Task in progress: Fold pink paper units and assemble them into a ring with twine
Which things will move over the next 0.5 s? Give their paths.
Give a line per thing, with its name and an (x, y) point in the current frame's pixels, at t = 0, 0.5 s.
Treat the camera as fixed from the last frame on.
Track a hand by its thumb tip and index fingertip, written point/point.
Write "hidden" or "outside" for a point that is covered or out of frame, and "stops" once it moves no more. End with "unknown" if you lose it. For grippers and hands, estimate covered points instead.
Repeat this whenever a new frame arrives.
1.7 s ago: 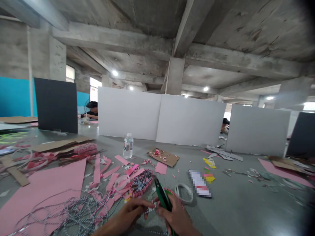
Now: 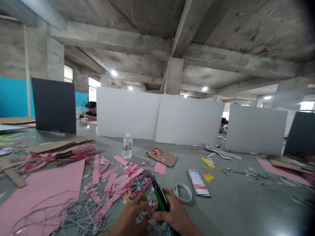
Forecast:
piece of black-and-white twine: (153, 216) (154, 209)
left hand: (145, 217)/(150, 221) (147, 232)/(154, 205)

